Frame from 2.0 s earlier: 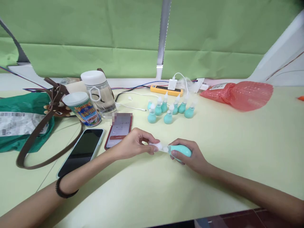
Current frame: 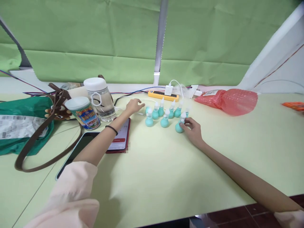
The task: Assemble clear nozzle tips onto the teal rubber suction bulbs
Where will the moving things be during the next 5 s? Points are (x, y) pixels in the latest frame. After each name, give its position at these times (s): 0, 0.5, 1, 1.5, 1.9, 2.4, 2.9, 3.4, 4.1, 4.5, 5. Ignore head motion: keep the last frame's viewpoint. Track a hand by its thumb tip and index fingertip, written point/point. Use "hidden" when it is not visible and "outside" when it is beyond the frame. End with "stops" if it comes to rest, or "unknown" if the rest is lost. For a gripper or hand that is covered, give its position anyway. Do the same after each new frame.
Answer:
teal rubber suction bulb: (145, 108) (143, 106) (143, 154) (150, 165) (150, 166) (144, 155) (149, 162) (154, 171) (144, 142) stops
clear plastic nozzle chamber: hidden (144, 100) (148, 142) (159, 161) (161, 164) (153, 148) (157, 158) (166, 149) (156, 143) (155, 152) (155, 153)
translucent white nozzle tip: hidden (145, 94) (151, 134) (167, 157) (171, 149) (164, 138) (162, 141) stops
left hand: (142, 104)/(141, 103) (145, 101)/(140, 95) (144, 149)/(147, 143) (158, 167)/(154, 166) (157, 167)/(154, 165) (153, 154)/(147, 161) (158, 164)/(156, 167) (159, 174)/(160, 171) (146, 149)/(148, 140) (147, 154)/(152, 150) (148, 155)/(154, 152)
right hand: (181, 124)/(182, 122) (181, 124)/(183, 122) (183, 130)/(196, 122) (158, 157)/(169, 164) (161, 147)/(170, 160) (159, 138)/(170, 141) (153, 157)/(165, 163) (160, 142)/(168, 149) (158, 139)/(156, 146) (157, 147)/(152, 153) (157, 150)/(152, 154)

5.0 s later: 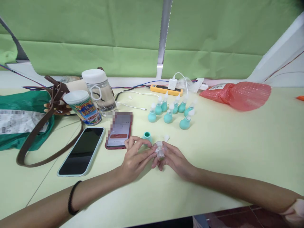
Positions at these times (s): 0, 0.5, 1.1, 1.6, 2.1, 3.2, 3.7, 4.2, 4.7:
clear plastic nozzle chamber: (160, 151) (162, 150) (161, 151) (160, 152) (161, 150) (167, 134) (162, 138) stops
left hand: (151, 152)/(158, 150) (153, 152)/(157, 152) (151, 154)/(154, 155) (152, 155)/(151, 157) (153, 153)/(153, 153) (151, 151)/(154, 152) (151, 152)/(155, 151) (155, 157)/(156, 155) (155, 158)/(156, 157)
right hand: (162, 147)/(156, 151) (163, 146)/(157, 150) (162, 147)/(156, 152) (161, 148)/(154, 153) (162, 147)/(155, 152) (164, 137)/(164, 133) (166, 139)/(159, 133) (166, 129)/(165, 115) (164, 130)/(161, 120)

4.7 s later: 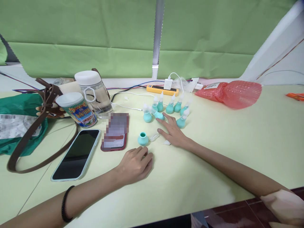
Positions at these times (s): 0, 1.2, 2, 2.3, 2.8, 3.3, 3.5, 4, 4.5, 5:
teal rubber suction bulb: (159, 116) (162, 153) (171, 147) (167, 147) (160, 163) (163, 175) (164, 176) (175, 134) (167, 130) (166, 131)
clear plastic nozzle chamber: hidden (155, 156) (164, 146) (158, 146) (151, 166) (155, 178) (156, 179) (158, 169) (154, 161) (157, 155)
translucent white nozzle tip: hidden (148, 160) (153, 155) (150, 154) (148, 147) stops
left hand: (151, 159)/(152, 157) (153, 165)/(148, 161) (153, 157)/(154, 151) (153, 155)/(149, 152) (157, 166)/(147, 162) (160, 184)/(151, 179) (159, 186)/(151, 182) (157, 175)/(160, 165) (152, 165)/(160, 157) (151, 163)/(156, 156)
right hand: (159, 130)/(157, 120) (164, 157)/(158, 153) (164, 149)/(164, 148) (162, 149)/(161, 148) (161, 159)/(160, 161) (161, 171)/(163, 172) (162, 175)/(166, 176) (167, 134)/(167, 137) (166, 126)/(169, 124) (154, 162)/(152, 154)

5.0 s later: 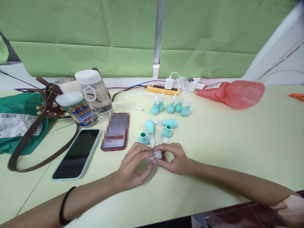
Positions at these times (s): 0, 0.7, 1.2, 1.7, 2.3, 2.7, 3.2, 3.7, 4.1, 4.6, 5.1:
left hand: (152, 163)/(156, 157) (149, 157)/(155, 155) (151, 158)/(155, 157) (150, 159)/(154, 162) (153, 159)/(158, 156) (152, 159)/(158, 158) (150, 164)/(152, 165) (151, 163)/(152, 168) (151, 161)/(153, 164) (151, 160)/(158, 157) (152, 160)/(157, 158)
right hand: (154, 162)/(153, 154) (156, 159)/(156, 154) (158, 165)/(158, 157) (158, 167)/(159, 159) (160, 163)/(158, 155) (159, 165)/(159, 157) (158, 168)/(161, 159) (158, 171)/(160, 162) (158, 169)/(159, 160) (159, 161)/(159, 157) (160, 163)/(162, 158)

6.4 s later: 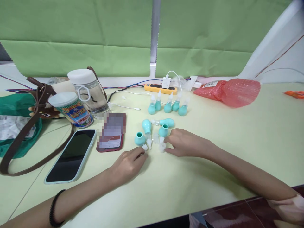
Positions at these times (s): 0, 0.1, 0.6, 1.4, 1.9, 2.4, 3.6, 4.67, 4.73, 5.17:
teal rubber suction bulb: (168, 122) (168, 122) (169, 121) (176, 137) (172, 156) (166, 150) (173, 116) (170, 123) stops
clear plastic nozzle chamber: (157, 122) (157, 122) (157, 122) (159, 146) (160, 172) (152, 157) (155, 163) (161, 157) stops
translucent white nozzle tip: hidden hidden hidden (149, 151) (148, 182) (144, 156) hidden hidden hidden hidden
left hand: (145, 158)/(147, 159) (146, 160)/(149, 161) (153, 170)/(157, 166) (146, 162)/(145, 153) (156, 189)/(148, 186) (143, 153)/(146, 148) (151, 164)/(155, 156) (149, 169)/(154, 166) (150, 169)/(154, 166) (151, 169)/(157, 163)
right hand: (168, 148)/(171, 148) (171, 146)/(176, 148) (171, 124)/(166, 116) (174, 146)/(166, 139) (170, 175)/(159, 164) (159, 163)/(157, 154) (173, 116)/(172, 112) (181, 105)/(187, 101) (181, 106)/(185, 106) (182, 107)/(185, 110)

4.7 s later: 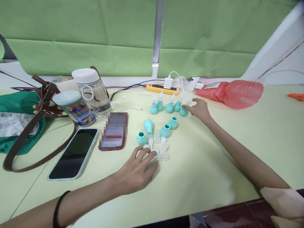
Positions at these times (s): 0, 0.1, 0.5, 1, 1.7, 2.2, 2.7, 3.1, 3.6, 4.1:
teal rubber suction bulb: (184, 111) (184, 111) (184, 112) (181, 128) (175, 167) (181, 148) (166, 176) (176, 178) (174, 134) (175, 136)
clear plastic nozzle chamber: (188, 104) (188, 104) (188, 105) (179, 125) (159, 169) (166, 144) (151, 176) (156, 193) (155, 161) (150, 158)
translucent white nozzle tip: (190, 99) (190, 99) (191, 100) (179, 120) (148, 170) (154, 147) (157, 143) stops
left hand: (151, 169)/(156, 165) (152, 169)/(156, 165) (152, 169)/(159, 163) (152, 171)/(154, 167) (151, 157)/(146, 179) (148, 156)/(155, 144) (159, 174)/(149, 185) (159, 182)/(149, 196) (156, 162)/(158, 161) (150, 149)/(151, 151)
right hand: (183, 106)/(190, 101) (183, 107)/(186, 107) (184, 108)/(187, 110) unknown

